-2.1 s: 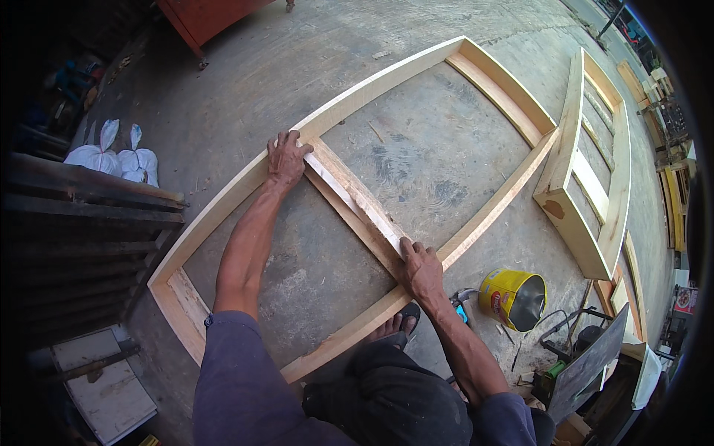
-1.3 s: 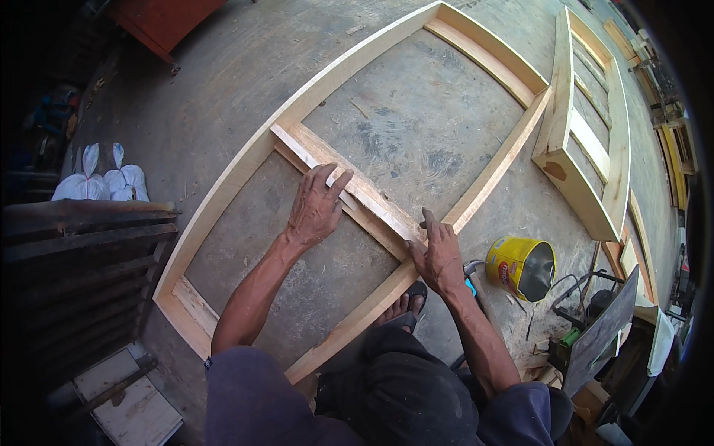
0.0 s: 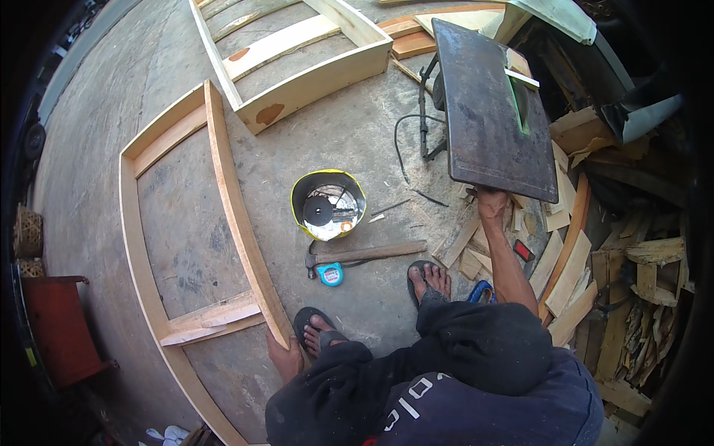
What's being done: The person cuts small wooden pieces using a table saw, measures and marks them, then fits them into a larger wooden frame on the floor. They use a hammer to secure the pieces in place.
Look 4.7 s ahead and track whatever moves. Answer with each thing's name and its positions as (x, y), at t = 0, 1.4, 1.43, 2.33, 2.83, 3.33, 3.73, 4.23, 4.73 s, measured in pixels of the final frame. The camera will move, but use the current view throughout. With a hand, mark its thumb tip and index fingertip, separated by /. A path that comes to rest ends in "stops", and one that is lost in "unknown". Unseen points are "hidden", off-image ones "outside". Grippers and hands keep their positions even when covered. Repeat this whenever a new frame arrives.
tapered wooden piece: (192, 334) (192, 339) (192, 338) (187, 334) (183, 335) (183, 334) (188, 334) (185, 335) (177, 298)
tapered wooden piece: (232, 314) (232, 314) (232, 314) (228, 316) (226, 315) (223, 316) (224, 312) (207, 298) (244, 322)
left hand: (293, 338)/(273, 326) (215, 337)/(198, 322) (215, 336)/(199, 321) (211, 330)/(202, 321) (212, 329)/(201, 320) (210, 330)/(200, 320) (211, 329)/(201, 320) (199, 334)/(194, 322) (202, 306)/(169, 279)
right hand: (475, 176)/(482, 171) (305, 321)/(289, 311) (284, 322)/(266, 312) (256, 307)/(249, 303) (257, 309)/(249, 303) (255, 309)/(247, 303) (255, 305)/(250, 301) (238, 304)/(228, 282) (295, 301)/(256, 279)

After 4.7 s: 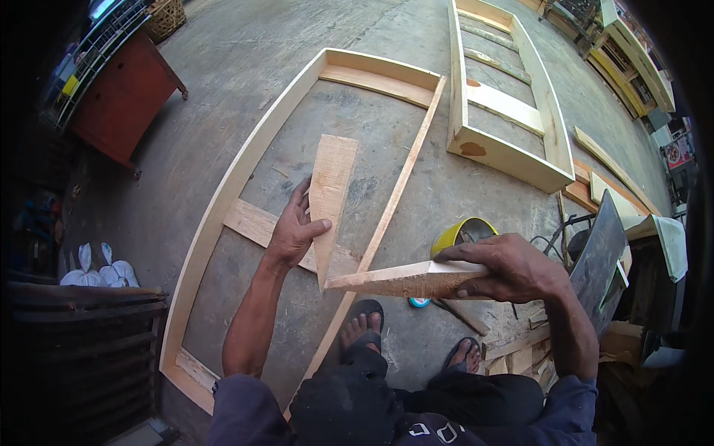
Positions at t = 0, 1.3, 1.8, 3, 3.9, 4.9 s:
tapered wooden piece: (330, 201) (461, 298) (453, 307) (456, 277) (576, 319) (581, 311)
tapered wooden piece: (415, 279) (474, 315) (466, 315) (460, 271) (582, 332) (596, 315)
left hand: (333, 226)/(310, 175) (481, 276)/(490, 277) (499, 303)/(494, 276) (448, 275)/(437, 244) (555, 310)/(580, 319) (570, 313)/(587, 307)
right hand: (458, 297)/(441, 257) (498, 318)/(499, 279) (501, 312)/(503, 271) (543, 313)/(545, 313) (562, 351)/(584, 345) (583, 343)/(589, 339)

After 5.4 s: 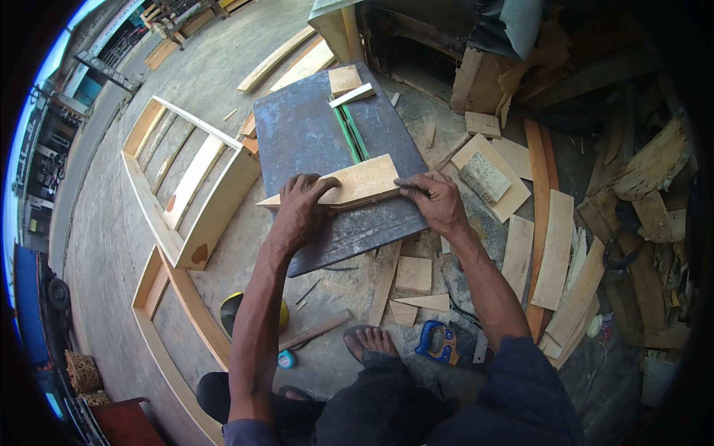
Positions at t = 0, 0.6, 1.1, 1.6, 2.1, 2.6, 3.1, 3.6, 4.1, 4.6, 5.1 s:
tapered wooden piece: (348, 198) (344, 191) (344, 186) (342, 181) (340, 176) (339, 172) (338, 168) (338, 165) (337, 162) (338, 158) (336, 154)
tapered wooden piece: (348, 185) (343, 178) (343, 172) (340, 168) (339, 163) (337, 158) (334, 154) (334, 150) (333, 147) (333, 143) (331, 140)
left hand: (332, 212)/(337, 183) (331, 207)/(332, 179) (330, 202)/(331, 175) (330, 195)/(330, 170) (328, 189)/(330, 164) (328, 184)/(329, 159) (327, 180)/(328, 155) (328, 175)/(328, 151) (327, 170)/(327, 148) unknown
right hand: (404, 194)/(399, 184) (402, 185)/(397, 175) (402, 178)/(396, 169) (400, 173)/(393, 162) (398, 165)/(392, 156) (397, 160)/(390, 149) (395, 156)/(390, 145) (394, 152)/(388, 141) (393, 146)/(386, 136) (390, 143)/(384, 133) (388, 139)/(383, 130)

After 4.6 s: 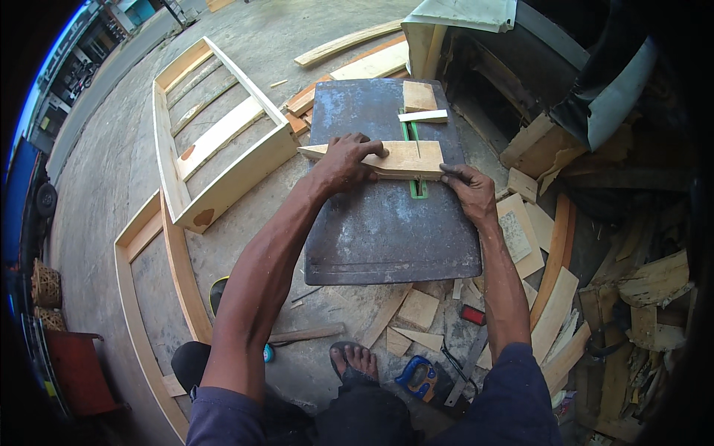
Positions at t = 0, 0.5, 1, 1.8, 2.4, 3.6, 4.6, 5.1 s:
tapered wooden piece: (388, 174) (389, 170) (388, 167) (387, 163) (378, 161) (193, 391) stops
tapered wooden piece: (388, 157) (389, 153) (388, 150) (387, 146) (376, 144) (173, 368) (177, 387) (182, 381)
small wooden offcut blocks: hidden hidden hidden (428, 148) (427, 128) hidden hidden hidden
right hand: (445, 179)/(442, 167) (444, 174)/(441, 163) (444, 171)/(441, 159) (443, 166)/(440, 155) (440, 145)/(439, 134) (354, 366)/(348, 360) (332, 341)/(333, 328) (336, 353)/(338, 336)

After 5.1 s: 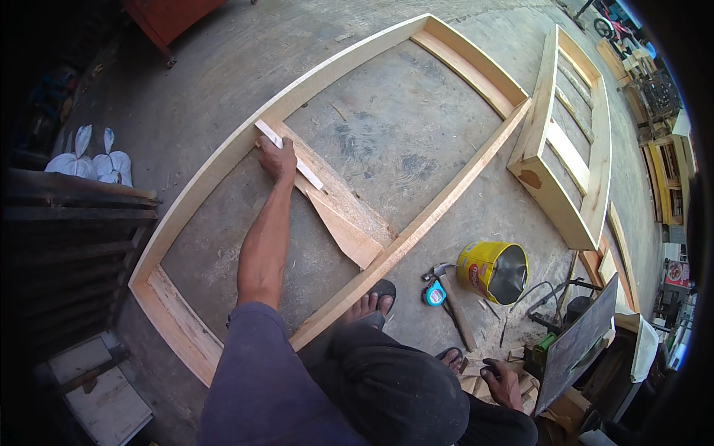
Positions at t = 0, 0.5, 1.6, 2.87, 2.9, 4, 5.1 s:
tapered wooden piece: (346, 231) (351, 236) (383, 225) (371, 228) (370, 229) (361, 221) (348, 209)
left hand: (286, 139)/(271, 142) (315, 225)/(332, 207) (340, 212)/(359, 214) (339, 220)/(355, 217) (340, 220)/(355, 217) (295, 179)/(305, 170) (296, 169)/(307, 170)
right hand: (484, 373)/(488, 363) (481, 363)/(483, 352) (492, 353)/(502, 349) (503, 295)/(503, 294) (501, 283)/(500, 282) (436, 275)/(427, 264) (362, 238)/(368, 226)

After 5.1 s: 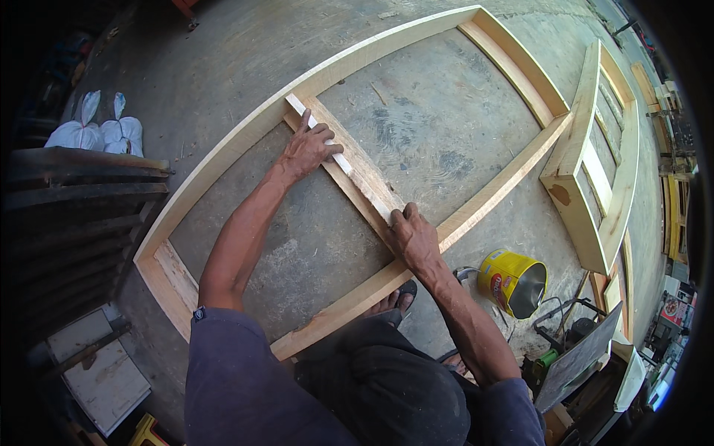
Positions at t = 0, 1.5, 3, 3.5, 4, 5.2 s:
tapered wooden piece: (379, 201) (388, 222) (388, 222) (385, 217) stops
claw hammer with wooden handle: (469, 284) (468, 303) (390, 183) (428, 190) (406, 188) (393, 189)
left hand: (325, 150)/(337, 152) (356, 180)/(350, 178) (359, 183)/(351, 181) (396, 212)/(353, 204) (397, 212)/(359, 199) (397, 215)/(362, 199)
right hand: (390, 233)/(397, 221) (468, 306)/(473, 293) (407, 206)/(404, 182) (438, 216)/(443, 195) (420, 210)/(421, 190) (412, 209)/(412, 186)

